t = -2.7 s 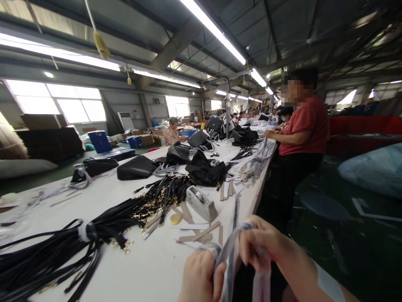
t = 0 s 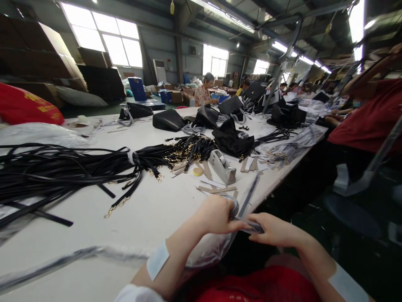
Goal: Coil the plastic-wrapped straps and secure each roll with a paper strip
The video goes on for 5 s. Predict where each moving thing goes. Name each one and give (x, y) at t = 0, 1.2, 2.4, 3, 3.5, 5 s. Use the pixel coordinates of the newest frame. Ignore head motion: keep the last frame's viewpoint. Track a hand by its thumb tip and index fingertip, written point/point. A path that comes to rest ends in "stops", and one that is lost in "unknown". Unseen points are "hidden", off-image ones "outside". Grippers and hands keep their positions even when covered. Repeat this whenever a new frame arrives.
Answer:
plastic-wrapped black strap: (244, 220) (242, 213) (239, 210) (235, 218) (234, 219) (241, 217)
left hand: (247, 227)/(227, 219) (246, 220)/(239, 228) (235, 193)/(237, 192) (239, 196)/(241, 204) (230, 189)/(232, 200) (243, 200)/(245, 198)
right hand: (254, 242)/(248, 235) (249, 222)/(240, 218) (241, 209)/(238, 211) (233, 224)/(232, 221) (233, 223)/(231, 222) (239, 213)/(240, 218)

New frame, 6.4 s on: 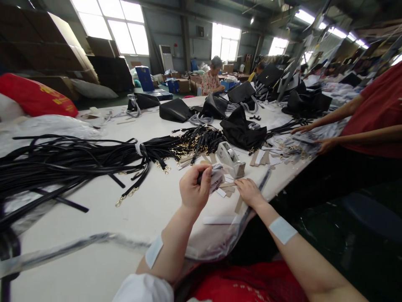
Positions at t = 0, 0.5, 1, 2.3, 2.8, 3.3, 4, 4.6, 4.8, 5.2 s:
plastic-wrapped black strap: (214, 176) (214, 178) (220, 184) (236, 202) (238, 206) (248, 212) (251, 207) (258, 214) (255, 210) (248, 213)
white paper strip: (230, 182) (234, 174) (236, 193) (244, 199) (244, 195) (252, 195) (257, 199) (262, 209) (256, 192) (252, 196)
left hand: (209, 169)/(211, 169) (210, 170)/(212, 169) (218, 170)/(221, 172) (235, 182)/(238, 186) (242, 187)/(245, 192) (254, 204)/(253, 203) (258, 209)/(259, 202) (263, 218)/(266, 213) (256, 208)/(259, 207) (252, 207)/(245, 201)
right hand: (239, 188)/(234, 183) (241, 182)/(238, 182) (255, 204)/(255, 208) (242, 198)/(247, 210) (251, 198)/(249, 201) (253, 186)/(253, 195) (248, 188)/(247, 194) (249, 196)/(245, 195) (251, 191)/(249, 196) (252, 200)/(249, 203)

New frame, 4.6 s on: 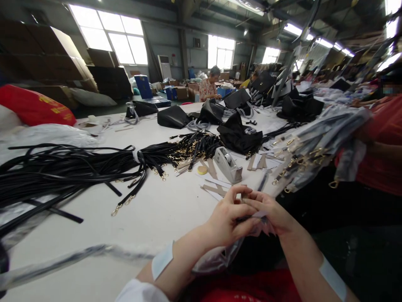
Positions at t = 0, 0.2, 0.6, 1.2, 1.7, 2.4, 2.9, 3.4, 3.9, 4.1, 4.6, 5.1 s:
plastic-wrapped black strap: (254, 220) (251, 216) (244, 218) (233, 240) (241, 244) (236, 229) (233, 224) (235, 226) (234, 219) (217, 196) (199, 179) (202, 182)
white paper strip: (258, 214) (252, 197) (247, 201) hidden hidden (248, 224) (243, 221) (245, 223) (242, 215) (223, 193) (203, 177) (207, 179)
left hand: (258, 224)/(262, 218) (252, 213)/(255, 212) (248, 213)/(240, 207) unknown
right hand: (245, 201)/(241, 200) (246, 196)/(245, 201) (248, 205)/(245, 208) (247, 224)/(246, 231) (256, 238)/(249, 226) (255, 226)/(245, 211) (252, 221)/(243, 209) (254, 223)/(246, 213) (255, 217)/(246, 206) (245, 173)/(239, 172) (231, 159)/(232, 158) (242, 177)/(243, 178)

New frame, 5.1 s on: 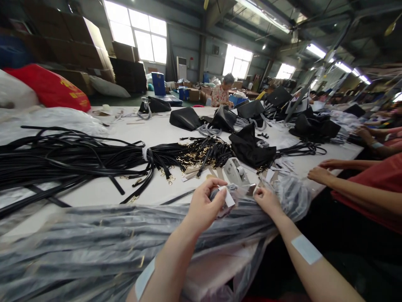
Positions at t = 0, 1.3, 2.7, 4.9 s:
plastic-wrapped black strap: (222, 200) (229, 203) (234, 205) (252, 199)
white paper strip: (228, 197) (233, 202) (239, 202) (252, 186)
left hand: (228, 189)/(226, 187) (233, 193)/(232, 190) (238, 197)/(239, 194) (247, 191)/(251, 181)
right hand: (255, 194)/(255, 196) (256, 191)/(254, 193) (244, 206)/(246, 216) (247, 196)/(243, 199)

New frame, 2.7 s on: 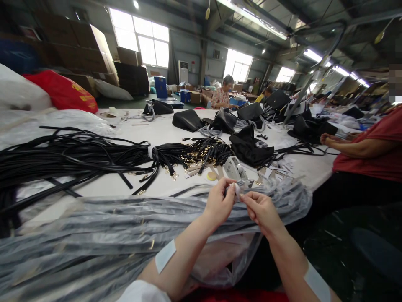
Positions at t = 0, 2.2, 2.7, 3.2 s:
plastic-wrapped black strap: (232, 194) (248, 189) (274, 130) hidden
white paper strip: (237, 191) (248, 177) (273, 128) hidden
left hand: (235, 186)/(237, 184) (244, 182)/(248, 173) unknown
right hand: (241, 194)/(243, 204) (244, 186)/(241, 189) (271, 131)/(272, 130) (239, 137)/(239, 136)

